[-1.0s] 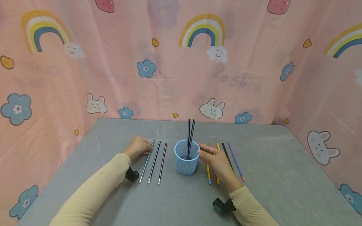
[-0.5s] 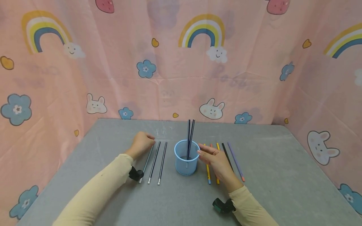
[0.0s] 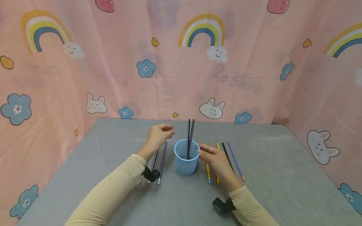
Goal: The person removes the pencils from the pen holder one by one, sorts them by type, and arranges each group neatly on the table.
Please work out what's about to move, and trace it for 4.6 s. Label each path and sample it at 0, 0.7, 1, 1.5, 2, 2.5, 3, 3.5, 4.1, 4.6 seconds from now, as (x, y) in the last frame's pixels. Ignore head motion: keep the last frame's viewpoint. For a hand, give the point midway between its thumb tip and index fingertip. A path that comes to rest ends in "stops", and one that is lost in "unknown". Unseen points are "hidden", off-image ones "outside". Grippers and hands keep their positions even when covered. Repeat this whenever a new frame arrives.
dark striped pencil: (189, 142) (189, 142) (189, 141) (188, 142) (184, 134) (176, 129) (169, 132) (162, 140) (153, 145) (148, 149)
left hand: (180, 129) (191, 128) (194, 128) (194, 128) (189, 118) (180, 112) (174, 115) (170, 123) (163, 129) (159, 133)

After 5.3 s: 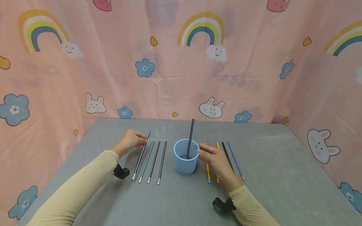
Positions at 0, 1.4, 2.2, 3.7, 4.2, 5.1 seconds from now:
left hand: (153, 140) (151, 146) (150, 147) (191, 129) (196, 131) (197, 132)

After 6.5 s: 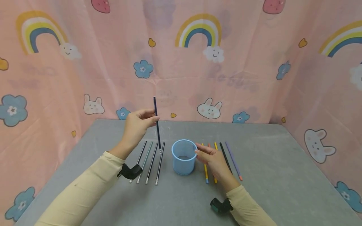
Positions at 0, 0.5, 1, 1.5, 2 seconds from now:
dark blue pencil: (158, 126) (147, 135) (141, 146) (135, 153) (133, 157)
left hand: (163, 114) (154, 122) (151, 133) (146, 141) (144, 147)

